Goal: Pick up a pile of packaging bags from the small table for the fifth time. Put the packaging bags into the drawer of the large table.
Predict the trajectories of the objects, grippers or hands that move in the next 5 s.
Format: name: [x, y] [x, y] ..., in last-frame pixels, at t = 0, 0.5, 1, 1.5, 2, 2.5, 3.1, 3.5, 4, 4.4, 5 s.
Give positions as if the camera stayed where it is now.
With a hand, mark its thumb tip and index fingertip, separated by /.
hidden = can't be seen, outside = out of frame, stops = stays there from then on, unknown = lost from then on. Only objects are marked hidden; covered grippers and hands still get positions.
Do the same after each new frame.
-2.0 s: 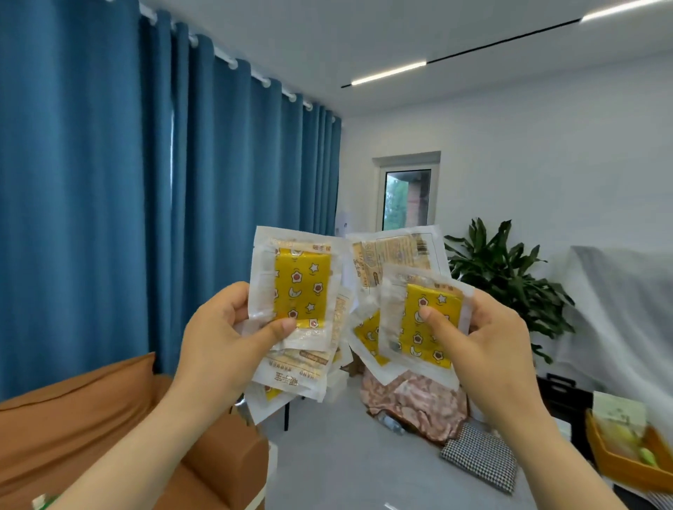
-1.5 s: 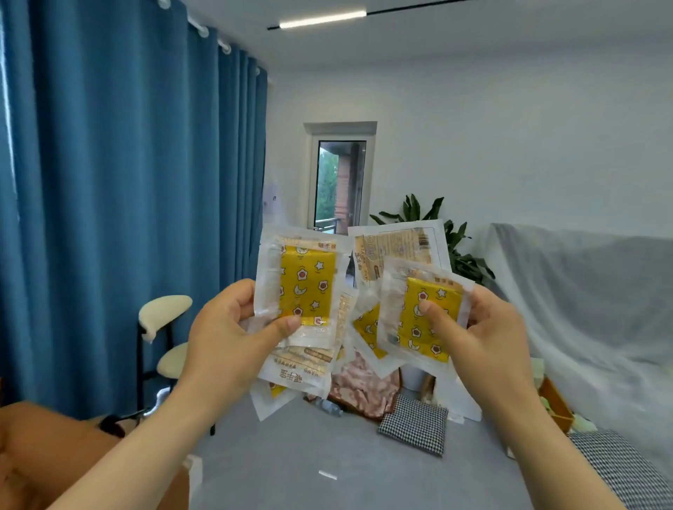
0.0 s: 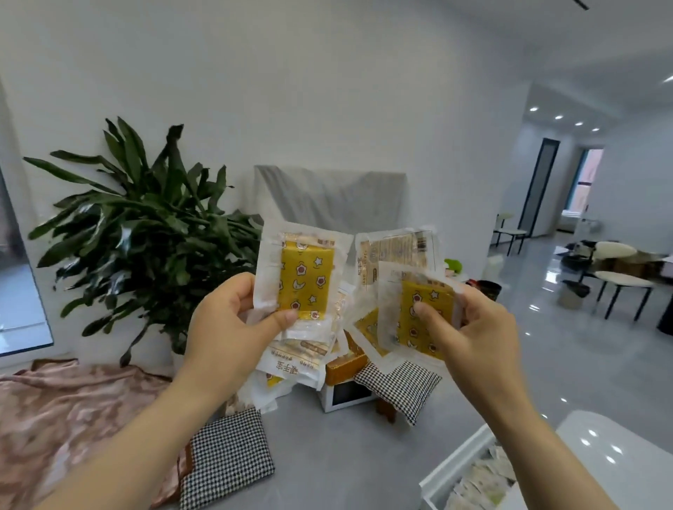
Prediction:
bunch of yellow and white packets: [301, 308] [371, 271] [381, 260] [425, 275] [456, 294] [469, 311] [498, 363] [495, 396] [492, 429] [493, 445] [487, 465]
bunch of yellow and white packets: [404, 301] [438, 282] [442, 285] [479, 310] [504, 341] [489, 373] [491, 431] [481, 455] [467, 491] [461, 495] [457, 495]
left hand: [296, 315]/[290, 289] [368, 275]/[367, 259] [379, 262]/[378, 253] [423, 276]/[424, 268] [456, 295]/[458, 289] [469, 311]/[474, 308] [497, 363]/[502, 360] [493, 395]/[500, 395] [491, 427]/[496, 428] [492, 442]/[498, 445] [488, 459]/[501, 475]
right hand: [413, 305]/[421, 321] [440, 280]/[440, 274] [435, 275]/[435, 273] [470, 295]/[471, 297] [497, 321]/[498, 323] [484, 347]/[485, 348] [497, 405]/[494, 408] [491, 433]/[490, 436] [475, 475]/[481, 485] [465, 477]/[468, 486] [464, 477]/[469, 486]

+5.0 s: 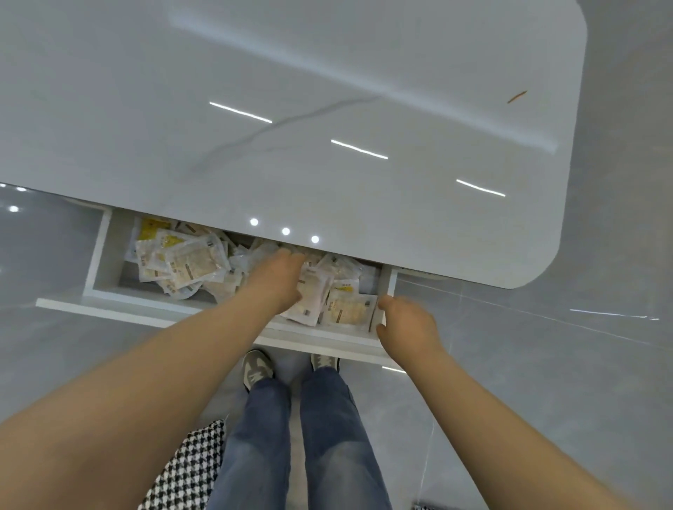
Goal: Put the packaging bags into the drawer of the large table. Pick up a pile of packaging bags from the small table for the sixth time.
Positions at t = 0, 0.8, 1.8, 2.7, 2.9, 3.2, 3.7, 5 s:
left hand: [297, 295]/[300, 265] [363, 303]/[409, 169] unknown
right hand: [387, 317]/[380, 303] outside unknown

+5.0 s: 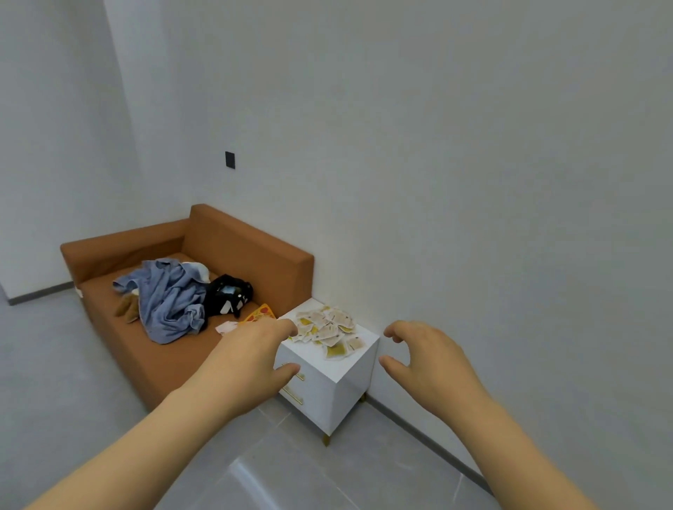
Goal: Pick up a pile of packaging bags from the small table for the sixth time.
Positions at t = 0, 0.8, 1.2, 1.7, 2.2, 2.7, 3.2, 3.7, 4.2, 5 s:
bunch of white hand warmer packets: hidden hidden [327, 332] [327, 332] [327, 332] [327, 332] [328, 331] [326, 328] [318, 338] [316, 341]
left hand: [305, 356]/[306, 322] [306, 282]/[306, 272] [302, 274]/[303, 270] [297, 286]/[296, 284] [299, 318]/[290, 315] [308, 322]/[293, 317] [303, 332]/[293, 324] [300, 331]/[291, 325] [297, 331]/[291, 327] [293, 329]/[288, 327]
right hand: [380, 350]/[381, 327] [353, 286]/[354, 280] [344, 283]/[347, 281] [331, 297]/[341, 299] [327, 321]/[343, 329] [325, 332]/[344, 343] [324, 333]/[338, 340] [329, 329]/[334, 333] [322, 339]/[330, 342] [322, 343]/[324, 342]

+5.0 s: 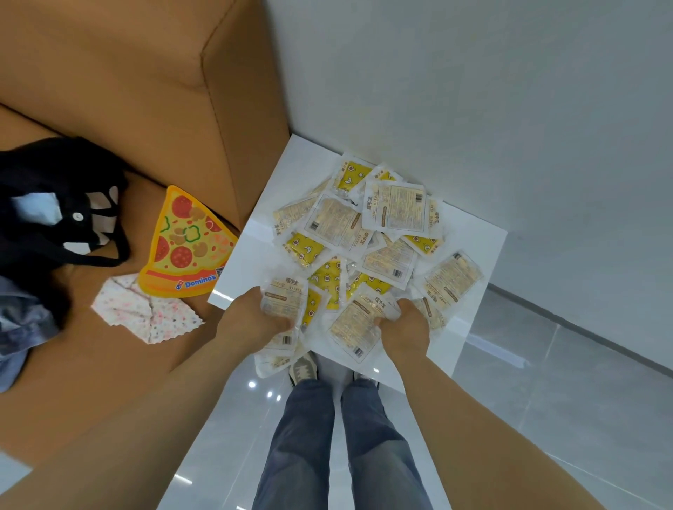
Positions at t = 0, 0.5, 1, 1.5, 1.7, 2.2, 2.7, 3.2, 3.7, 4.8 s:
bunch of white hand warmer packets: [285, 315] [295, 293] hidden hidden hidden hidden hidden hidden hidden hidden
bunch of white hand warmer packets: [363, 322] [444, 314] hidden hidden hidden hidden hidden hidden hidden hidden
left hand: [293, 318]/[273, 296] [296, 306]/[281, 272] unknown
right hand: [379, 317]/[383, 309] [460, 303]/[475, 310] unknown

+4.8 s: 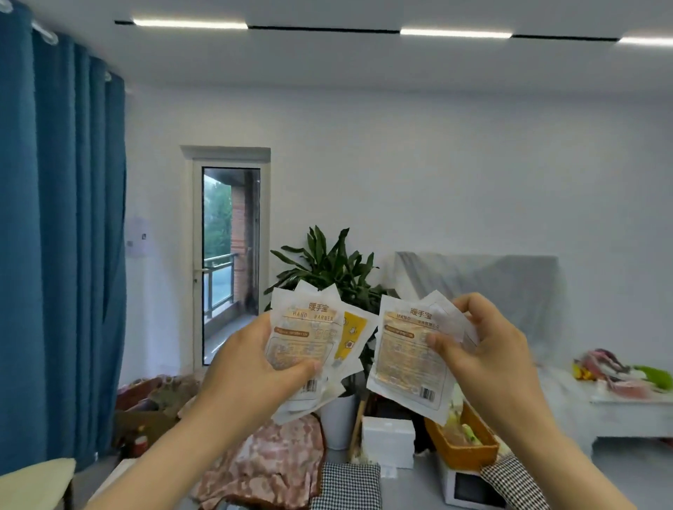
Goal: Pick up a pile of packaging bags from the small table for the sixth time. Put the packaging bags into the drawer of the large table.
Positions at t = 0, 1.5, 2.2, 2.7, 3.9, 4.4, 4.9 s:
bunch of white hand warmer packets: [316, 345] [460, 320] [527, 353] [601, 411] outside outside hidden
bunch of white hand warmer packets: [417, 352] [506, 337] [560, 385] [616, 448] outside outside outside
left hand: [321, 363]/[311, 324] [460, 325]/[458, 317] [522, 358]/[529, 350] [596, 413]/[605, 409] outside outside outside
right hand: [427, 333]/[440, 326] [504, 326]/[503, 320] [565, 376]/[568, 371] [630, 454]/[636, 449] outside outside outside

